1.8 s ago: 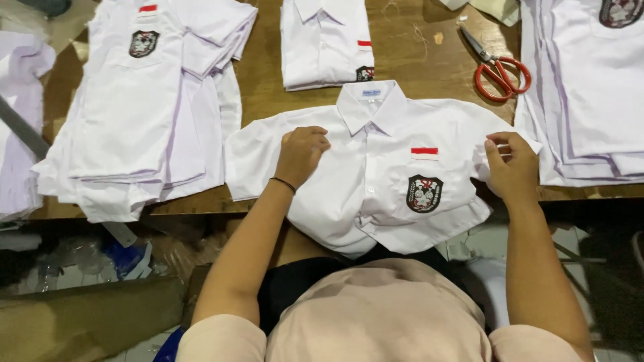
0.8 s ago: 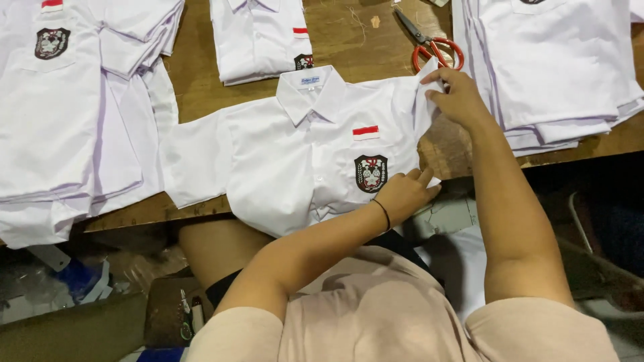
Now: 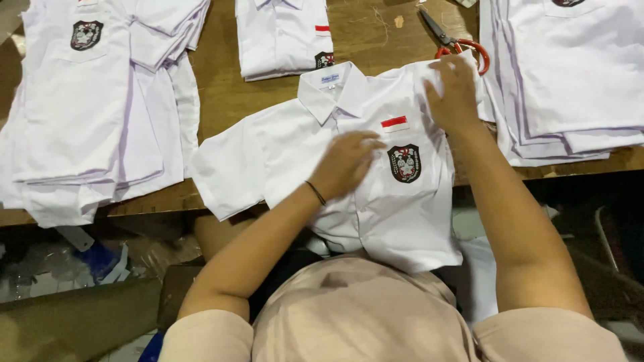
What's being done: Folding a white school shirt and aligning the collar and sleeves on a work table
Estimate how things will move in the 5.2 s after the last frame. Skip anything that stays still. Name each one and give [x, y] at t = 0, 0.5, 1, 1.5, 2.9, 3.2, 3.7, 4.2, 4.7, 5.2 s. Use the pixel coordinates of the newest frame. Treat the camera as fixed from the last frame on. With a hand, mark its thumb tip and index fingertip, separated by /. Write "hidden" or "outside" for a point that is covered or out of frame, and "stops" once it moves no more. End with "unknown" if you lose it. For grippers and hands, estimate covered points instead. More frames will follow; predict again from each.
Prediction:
white school shirt with badge: [352, 171] [350, 167] [326, 166] [328, 167] [327, 165] [326, 163] [324, 168] [327, 168] [333, 168] [327, 171]
left hand: [372, 156]/[386, 148] [248, 114]/[238, 122] [224, 125]/[215, 121] [346, 147]/[336, 115] [391, 161]/[383, 127] [398, 194]/[412, 174] [405, 199]/[413, 185] [371, 112]/[368, 87] [364, 118]/[353, 90] [339, 155]/[333, 125]
right hand: [427, 81]/[430, 68] [425, 85]/[428, 67] [447, 80]/[455, 78] [370, 114]/[381, 92] [476, 142]/[489, 127] [414, 117]/[409, 102] [386, 106]/[380, 91] [368, 112]/[379, 93] [412, 111]/[428, 93] [374, 133]/[382, 110]

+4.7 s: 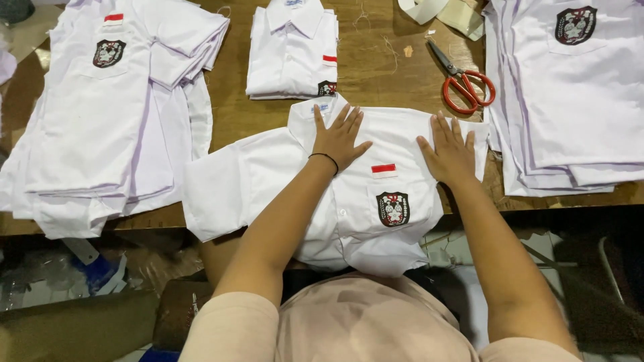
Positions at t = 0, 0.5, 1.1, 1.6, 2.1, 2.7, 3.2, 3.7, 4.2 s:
white school shirt with badge: [339, 189] [333, 192] [325, 190] [324, 187] [324, 188] [328, 188] [331, 188] stops
left hand: [371, 142]/[361, 114] [346, 177]/[341, 148] [227, 179]/[206, 157] [180, 176]/[180, 170] [168, 181]/[161, 178] [246, 173]/[230, 151] [263, 157]/[241, 127] [316, 149]/[290, 125] [316, 148]/[291, 125]
right hand: [419, 137]/[434, 119] [381, 157]/[389, 134] [378, 154]/[387, 134] [378, 155]/[385, 133] [377, 155]/[385, 133] [380, 154]/[389, 134] [358, 140]/[366, 118] [357, 134]/[372, 113] [424, 135]/[438, 116]

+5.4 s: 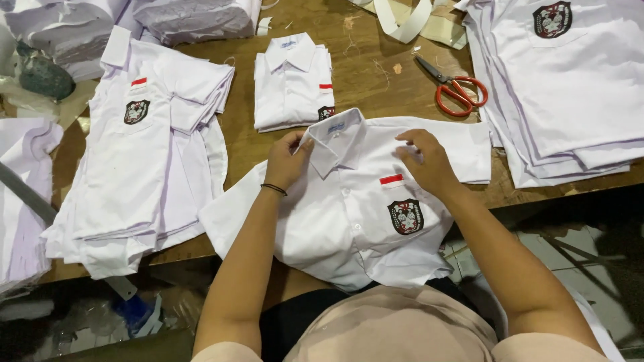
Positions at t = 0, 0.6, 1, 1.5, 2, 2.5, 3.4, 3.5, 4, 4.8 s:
white school shirt with badge: [352, 206] [346, 218] [340, 224] [333, 225] [333, 226] [309, 199] [325, 65] [338, 97] [342, 144] [340, 155]
left hand: [313, 141]/[313, 135] [313, 156]/[313, 151] [303, 152]/[308, 158] [338, 187]/[311, 137] [322, 175]/[313, 167] [246, 114]/[227, 120] unknown
right hand: [398, 149]/[397, 139] [371, 142]/[389, 149] [367, 140]/[389, 161] [334, 153]/[354, 155] [343, 172]/[354, 139] [388, 226]/[394, 211] [468, 64]/[476, 62] [438, 132]/[436, 121] [403, 204]/[398, 194] [384, 224]/[381, 217]

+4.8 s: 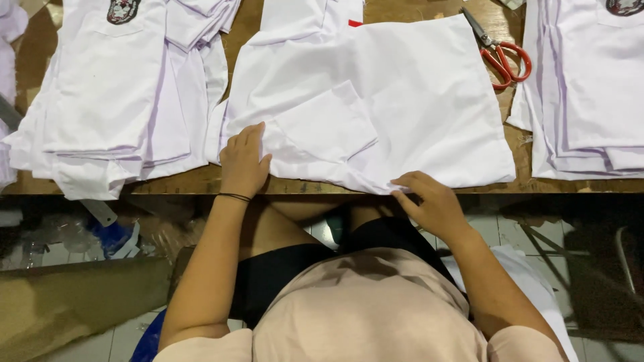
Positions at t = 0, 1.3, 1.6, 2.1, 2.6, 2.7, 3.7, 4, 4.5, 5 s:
white school shirt with badge: [362, 109] [367, 123] [363, 125] [361, 130] [363, 129] [361, 125] [368, 126] [367, 121] [364, 123] [370, 123]
left hand: [268, 157]/[262, 125] [272, 188]/[258, 173] [284, 204]/[278, 166] [280, 203]/[275, 185] [317, 227]/[301, 238] [352, 167]/[353, 158] [339, 158]/[334, 133] stops
right hand: [396, 193]/[395, 185] [401, 109]/[397, 108] [391, 124]/[387, 116] [379, 144]/[375, 123] [378, 147]/[377, 120] [380, 146]/[384, 118] [413, 159]/[422, 132] [507, 168]/[517, 143] [469, 168]/[477, 143] [459, 138]/[467, 111]

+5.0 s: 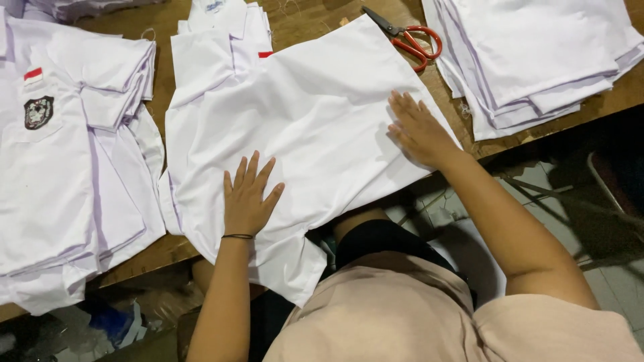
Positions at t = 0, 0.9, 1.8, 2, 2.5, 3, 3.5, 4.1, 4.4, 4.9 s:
white school shirt with badge: [302, 141] [302, 144] [283, 146] [287, 140] [280, 149] [281, 155] stops
left hand: [284, 183]/[274, 160] [285, 184]/[275, 162] [238, 247]/[211, 229] [205, 273]/[179, 270] [256, 244]/[233, 216] [274, 242]/[267, 216] [275, 230]/[274, 228] [188, 256]/[159, 260] [218, 256]/[210, 253] [236, 279]/[218, 246]
right hand: [390, 128]/[391, 100] [399, 120]/[407, 95] [356, 157]/[359, 133] [355, 157]/[358, 132] [355, 158]/[355, 134] [355, 159]/[355, 135] [357, 160]/[356, 137] [357, 158]/[355, 137] [357, 160]/[355, 139] [405, 187]/[383, 168]

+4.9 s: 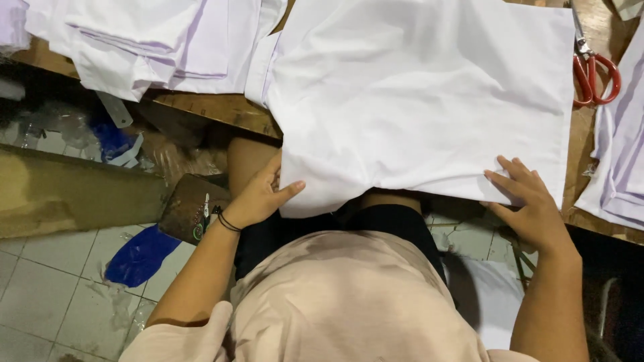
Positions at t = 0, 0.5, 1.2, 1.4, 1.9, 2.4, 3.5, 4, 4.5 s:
white school shirt with badge: [413, 99] [413, 89] [423, 68] [424, 70] [422, 73] [414, 80] [413, 88] stops
left hand: [301, 184]/[298, 143] [275, 150]/[282, 129] [299, 71]/[285, 46] [285, 91]/[271, 61] [272, 105]/[269, 112] [272, 122]/[263, 109] [270, 114]/[261, 117] [246, 129]/[249, 126] [294, 110]/[292, 97]
right hand: [491, 205]/[486, 175] [548, 192]/[550, 185] [563, 123]/[572, 142] [562, 123]/[572, 140] [566, 123]/[574, 139] [565, 127]/[565, 141] [560, 138]/[568, 144] [566, 132]/[571, 131] [399, 137]/[403, 122]

